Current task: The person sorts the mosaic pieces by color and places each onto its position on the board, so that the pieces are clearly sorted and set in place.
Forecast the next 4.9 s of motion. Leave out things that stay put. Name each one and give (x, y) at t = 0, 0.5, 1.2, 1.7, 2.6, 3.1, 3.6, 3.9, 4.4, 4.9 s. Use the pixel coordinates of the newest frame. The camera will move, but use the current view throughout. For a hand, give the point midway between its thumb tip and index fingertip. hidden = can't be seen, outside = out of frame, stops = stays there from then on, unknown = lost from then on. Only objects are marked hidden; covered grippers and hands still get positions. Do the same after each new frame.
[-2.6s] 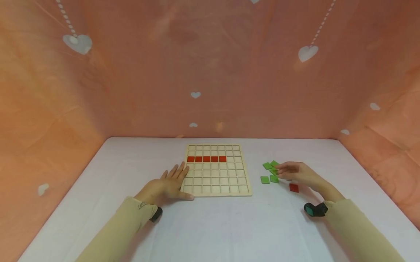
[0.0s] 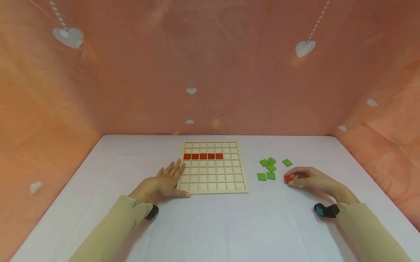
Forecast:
red square tile: (288, 179) (280, 173) (270, 168) (262, 164) (249, 158) (241, 154) (234, 153) (230, 154) (228, 155) (227, 156)
right hand: (287, 180) (278, 175) (267, 170) (259, 165) (246, 159) (238, 156) (230, 154) (226, 155) stops

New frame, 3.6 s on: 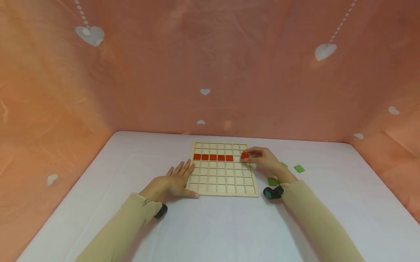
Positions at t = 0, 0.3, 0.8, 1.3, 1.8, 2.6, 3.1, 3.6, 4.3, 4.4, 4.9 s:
right hand: (240, 157) (236, 157) (234, 159) (234, 159) (238, 159) (254, 163) (263, 172) (268, 181) stops

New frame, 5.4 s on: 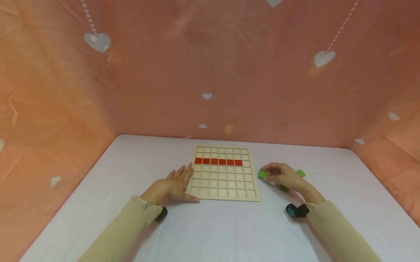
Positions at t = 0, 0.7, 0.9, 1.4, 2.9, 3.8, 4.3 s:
green square tile: (262, 175) (246, 167) (243, 166) (232, 166) (207, 165) (198, 167) (198, 167)
right hand: (260, 175) (244, 168) (240, 167) (229, 167) (203, 166) (196, 168) (195, 168)

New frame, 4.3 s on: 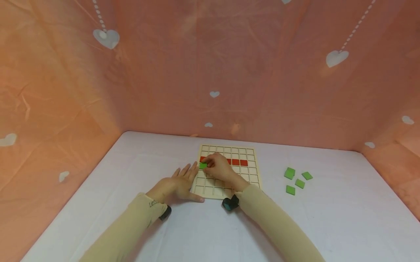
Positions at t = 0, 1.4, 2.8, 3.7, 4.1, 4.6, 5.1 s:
right hand: (200, 167) (214, 166) (251, 171) (271, 168) (279, 170) (285, 175) (287, 176)

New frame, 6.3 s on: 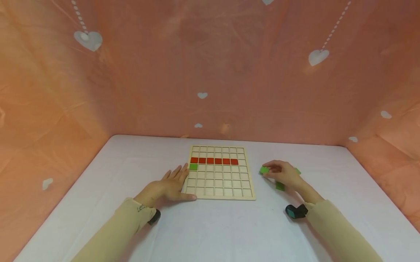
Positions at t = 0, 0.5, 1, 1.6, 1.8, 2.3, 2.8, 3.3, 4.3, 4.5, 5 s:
green square tile: (264, 170) (257, 169) (252, 169) (242, 168) (239, 167) (230, 165) (222, 164) (214, 164) (203, 167) stops
right hand: (261, 170) (254, 170) (248, 169) (239, 168) (236, 167) (227, 166) (218, 165) (211, 165) (199, 168) stops

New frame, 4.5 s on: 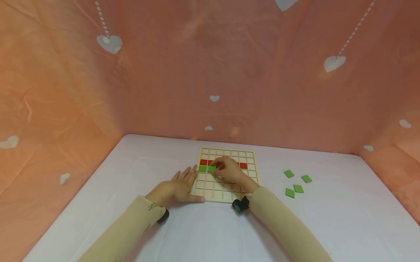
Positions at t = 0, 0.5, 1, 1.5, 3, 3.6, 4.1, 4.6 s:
right hand: (208, 170) (208, 170) (210, 168) (222, 168) (254, 172) (265, 174) (273, 178) (280, 181)

